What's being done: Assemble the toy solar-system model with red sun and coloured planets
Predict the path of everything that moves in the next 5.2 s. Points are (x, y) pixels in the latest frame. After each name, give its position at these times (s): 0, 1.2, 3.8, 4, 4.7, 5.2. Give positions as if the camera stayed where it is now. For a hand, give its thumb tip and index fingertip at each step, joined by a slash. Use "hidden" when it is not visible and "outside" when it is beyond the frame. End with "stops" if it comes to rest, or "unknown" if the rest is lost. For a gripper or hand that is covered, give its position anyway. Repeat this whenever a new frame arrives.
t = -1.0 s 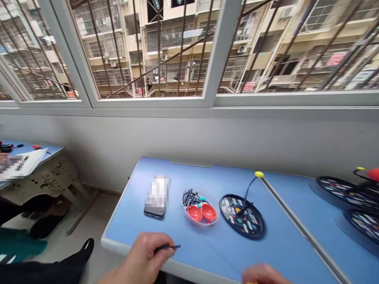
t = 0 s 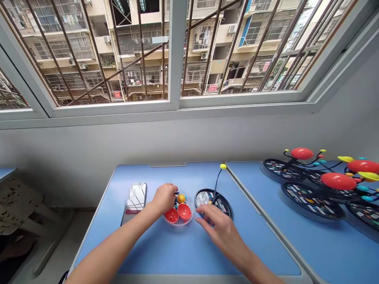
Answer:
yellow planet ball: (223, 166) (255, 148) outside (238, 263) (185, 198) (188, 197)
thin curved black planet arm: (217, 182) (231, 166) outside (151, 240) (177, 194) hidden
left hand: (172, 195)/(178, 194) (214, 223)/(222, 225) (181, 281)/outside (162, 234)/(166, 242) (176, 198)/(181, 196) (192, 239)/(199, 241)
right hand: (199, 216)/(196, 216) (224, 196)/(223, 195) (201, 283)/outside (222, 260)/(222, 252) (183, 198)/(184, 198) (218, 202)/(217, 199)

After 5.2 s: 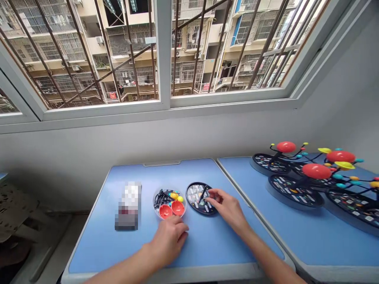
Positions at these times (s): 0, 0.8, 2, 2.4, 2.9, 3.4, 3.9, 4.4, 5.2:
black round printed base disc: (202, 198) (196, 222) (211, 279) (188, 276) (167, 254) (188, 218) (171, 187) (174, 187) (198, 166)
clear plastic bowl of model parts: (169, 205) (169, 205) (169, 205) (169, 205) (169, 205) (169, 205) (169, 205) (171, 195) (198, 172)
black centre post: (203, 193) (199, 211) (261, 228) (177, 185) hidden hidden hidden hidden hidden
left hand: (184, 234)/(191, 235) (191, 215)/(180, 198) (194, 272)/(191, 240) (176, 271)/(176, 241) (160, 246)/(162, 224) (161, 209)/(157, 204) (156, 195)/(154, 193) (167, 190)/(163, 187) (181, 193)/(176, 187)
right hand: (209, 197)/(208, 195) (196, 213)/(194, 216) (246, 236)/(241, 236) (180, 188)/(178, 192) (175, 190)/(176, 197) (191, 196)/(193, 202) (177, 175)/(178, 181) (183, 175)/(181, 173) (206, 159)/(208, 159)

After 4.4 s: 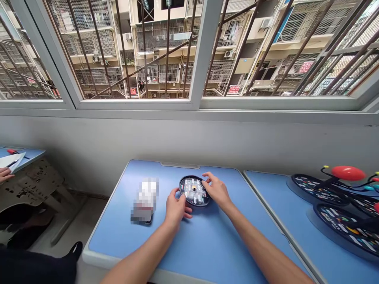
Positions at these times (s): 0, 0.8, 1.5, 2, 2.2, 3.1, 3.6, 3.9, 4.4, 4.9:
black round printed base disc: (195, 191) (221, 173) stops
clear plastic bowl of model parts: (194, 200) (220, 181) stops
solar-system model with black base and planets: (349, 230) (349, 230) (354, 224) (239, 215) (215, 219) (207, 220) (205, 219) (204, 219) (204, 219) (209, 217)
empty clear plastic bowl: (344, 244) (344, 244) (348, 235) (236, 227) (214, 231) (206, 231) (204, 230) (204, 230) (204, 231) (206, 234)
red sun ball: outside outside outside (260, 199) (224, 202) (217, 202) (217, 204) (217, 204) (217, 204) (228, 199)
left hand: (186, 193)/(181, 188) (202, 199)/(194, 191) (206, 207)/(206, 205) (214, 226)/(209, 201) (214, 245)/(202, 198) (210, 252)/(190, 195) (207, 247)/(192, 198) (206, 245)/(195, 199) (206, 245)/(197, 201) (208, 253)/(193, 197)
right hand: (204, 181)/(201, 178) (232, 168)/(234, 167) (368, 231)/(365, 233) (253, 223)/(255, 221) (227, 223)/(226, 218) (210, 217)/(209, 218) (206, 212)/(210, 222) (207, 213)/(210, 222) (209, 215)/(209, 220) (215, 210)/(217, 218)

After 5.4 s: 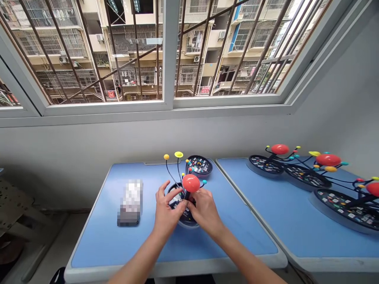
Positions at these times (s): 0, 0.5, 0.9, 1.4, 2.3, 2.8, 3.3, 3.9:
solar-system model with black base and planets: (184, 204) (181, 203) (178, 198) (210, 208) (226, 213) (228, 213) (223, 209) (222, 210)
red sun ball: (191, 183) (184, 181) (173, 175) (210, 185) (229, 195) (233, 194) (227, 193) (240, 170)
left hand: (184, 202)/(184, 189) (182, 194)/(186, 190) (176, 187)/(176, 185) (211, 197)/(214, 195) (225, 205)/(231, 200) (228, 200)/(236, 201) (221, 200)/(228, 208) (225, 201)/(229, 203)
right hand: (189, 199)/(187, 203) (181, 196)/(181, 202) (204, 196)/(202, 196) (216, 209)/(209, 206) (250, 214)/(244, 211) (228, 198)/(227, 191) (228, 199)/(226, 196) (235, 176)/(229, 167)

